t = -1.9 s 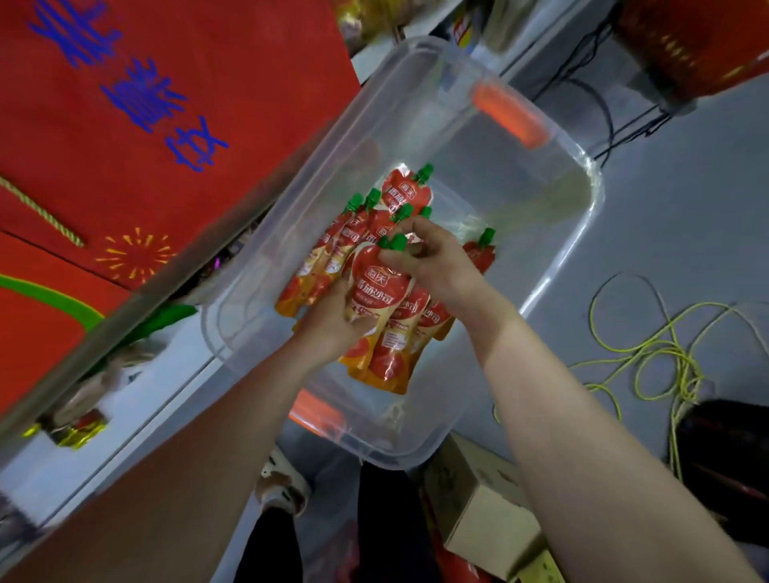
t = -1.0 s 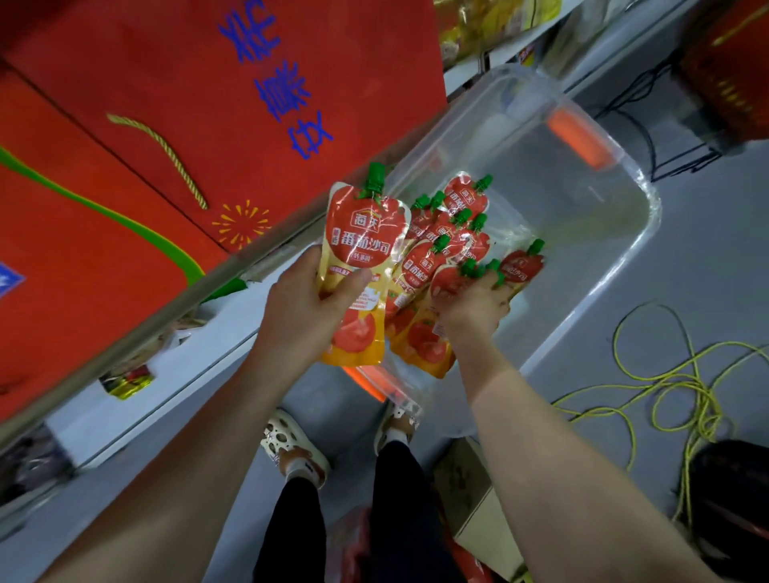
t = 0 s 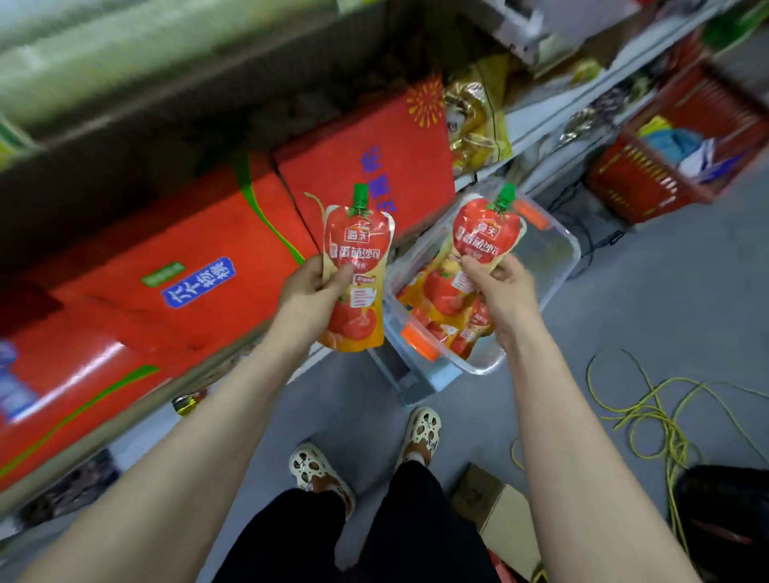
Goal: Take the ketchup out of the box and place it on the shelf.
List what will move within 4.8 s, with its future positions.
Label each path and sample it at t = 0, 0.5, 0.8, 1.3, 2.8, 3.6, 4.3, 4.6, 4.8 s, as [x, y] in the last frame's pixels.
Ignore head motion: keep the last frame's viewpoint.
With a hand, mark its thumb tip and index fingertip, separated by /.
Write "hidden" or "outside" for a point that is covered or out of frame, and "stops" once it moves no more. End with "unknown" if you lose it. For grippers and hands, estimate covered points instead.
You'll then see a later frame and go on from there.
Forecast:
red ketchup pouch with green cap: [469, 255] outside hidden outside hidden hidden hidden hidden hidden
left hand: [349, 267]/[353, 261] outside unknown
right hand: [461, 260]/[467, 254] [149, 10]/outside unknown

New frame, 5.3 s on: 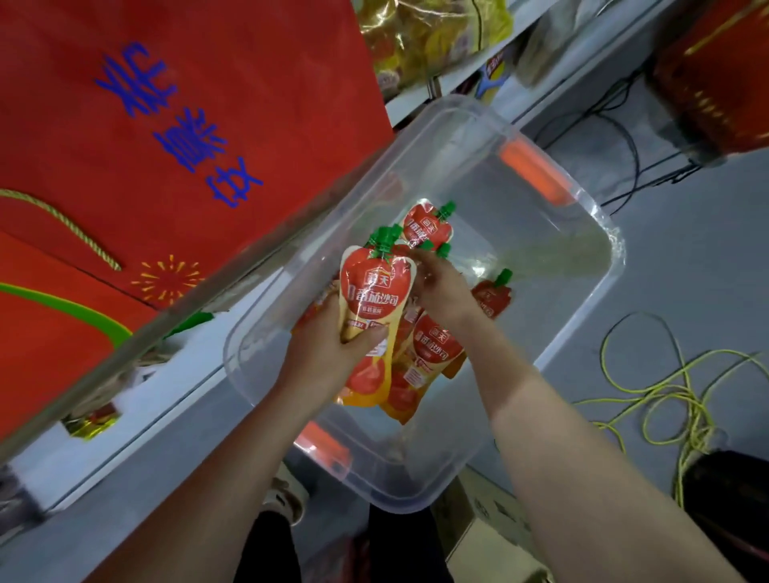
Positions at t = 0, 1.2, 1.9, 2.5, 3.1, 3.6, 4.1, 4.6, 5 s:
red ketchup pouch with green cap: [373, 322] [42, 444] hidden hidden hidden hidden hidden hidden hidden
red ketchup pouch with green cap: [408, 319] [233, 474] hidden hidden hidden hidden hidden hidden hidden
left hand: [389, 325]/[366, 296] outside unknown
right hand: [403, 271]/[398, 260] [183, 455]/[228, 402] unknown

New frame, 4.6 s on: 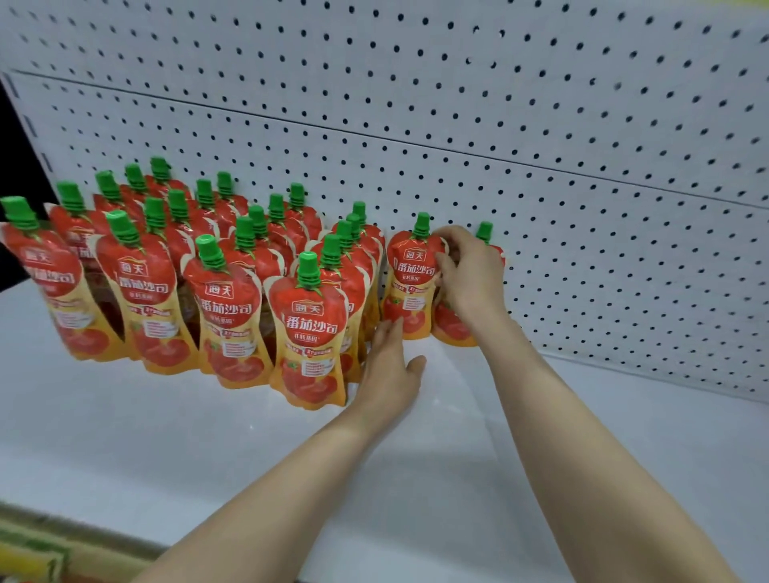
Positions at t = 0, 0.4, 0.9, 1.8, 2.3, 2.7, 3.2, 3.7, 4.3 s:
left hand: [420, 353]/[397, 311] [428, 355]/[414, 314] [466, 581]/[496, 560] outside outside outside outside outside outside
right hand: [441, 254]/[428, 240] [469, 254]/[458, 235] outside outside outside outside outside outside outside

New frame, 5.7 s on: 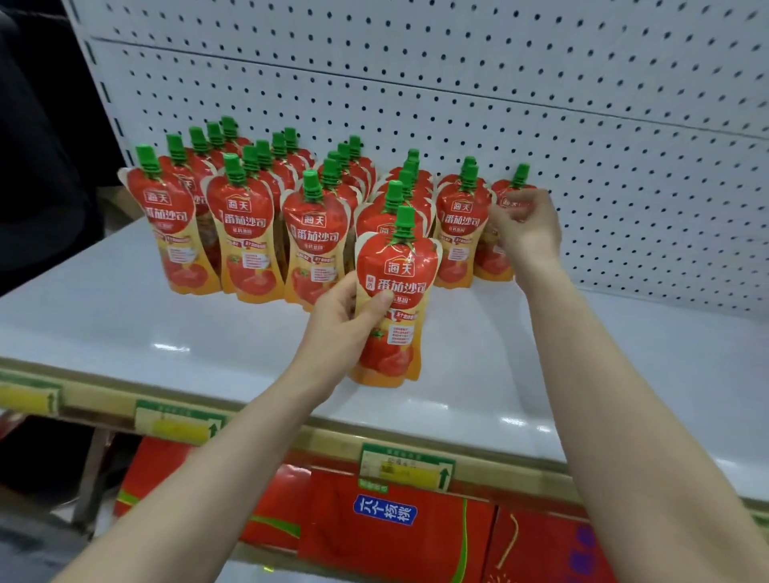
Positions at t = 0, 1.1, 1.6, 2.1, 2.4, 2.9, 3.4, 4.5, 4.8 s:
red ketchup pouch with green cap: [394, 307] [462, 250] [459, 246] [455, 253] stops
left hand: [390, 291]/[395, 274] [467, 314]/[446, 277] [466, 310]/[443, 273] [508, 382]/[531, 367] outside outside outside outside outside
right hand: [490, 200]/[504, 199] [494, 216]/[489, 206] [488, 218]/[491, 196] [619, 404]/[606, 393] outside outside outside outside outside

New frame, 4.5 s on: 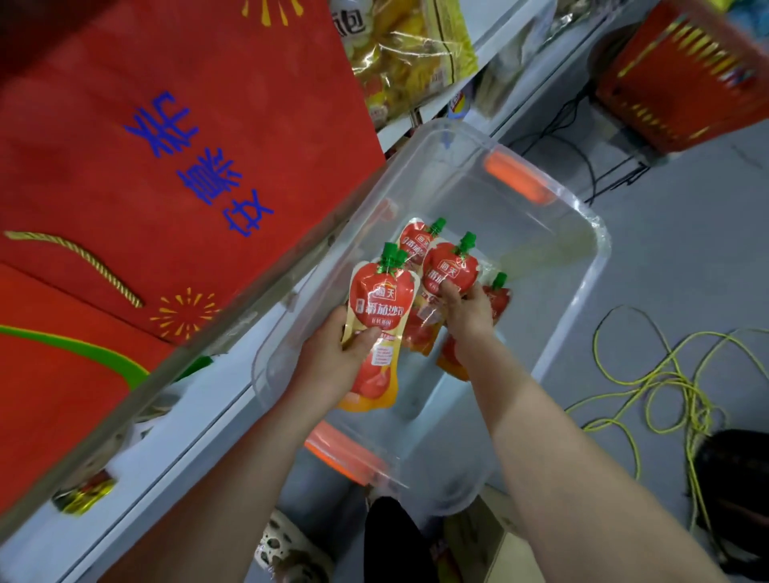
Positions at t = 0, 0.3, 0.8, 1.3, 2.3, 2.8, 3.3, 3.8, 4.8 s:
red ketchup pouch with green cap: [377, 331] [363, 350] hidden hidden hidden hidden hidden hidden hidden
red ketchup pouch with green cap: [439, 288] [467, 327] hidden hidden hidden hidden hidden hidden hidden
left hand: [380, 326]/[371, 321] [373, 342]/[366, 322] unknown
right hand: [439, 278]/[443, 275] [482, 284]/[473, 279] unknown

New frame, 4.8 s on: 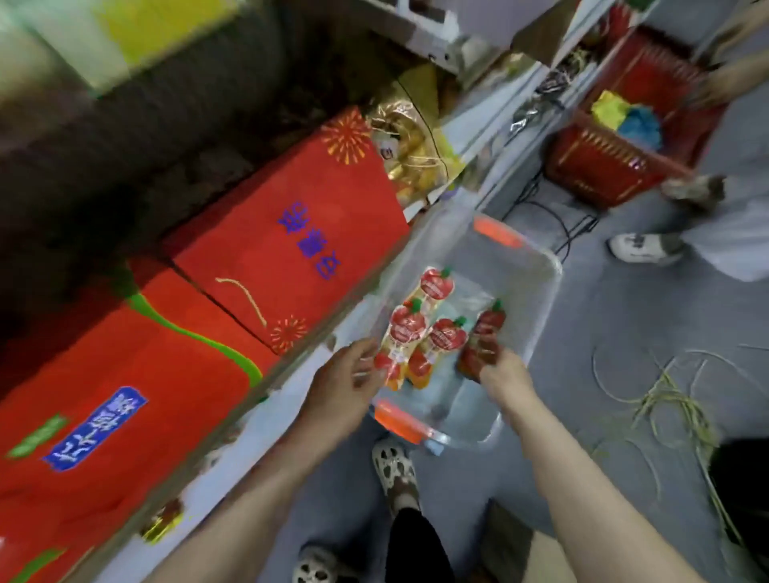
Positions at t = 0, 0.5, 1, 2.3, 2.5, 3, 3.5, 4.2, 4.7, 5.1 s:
red ketchup pouch with green cap: [399, 340] [412, 329] [415, 332] [76, 367] hidden hidden hidden hidden hidden hidden
red ketchup pouch with green cap: [434, 349] [438, 341] [439, 342] [305, 256] hidden hidden hidden hidden hidden hidden
left hand: [384, 370]/[388, 344] [417, 346]/[411, 329] [415, 335]/[404, 332] [70, 391]/[36, 343] unknown
right hand: [468, 365]/[466, 360] [443, 332]/[442, 337] [435, 322]/[430, 333] [294, 207]/[281, 172] unknown

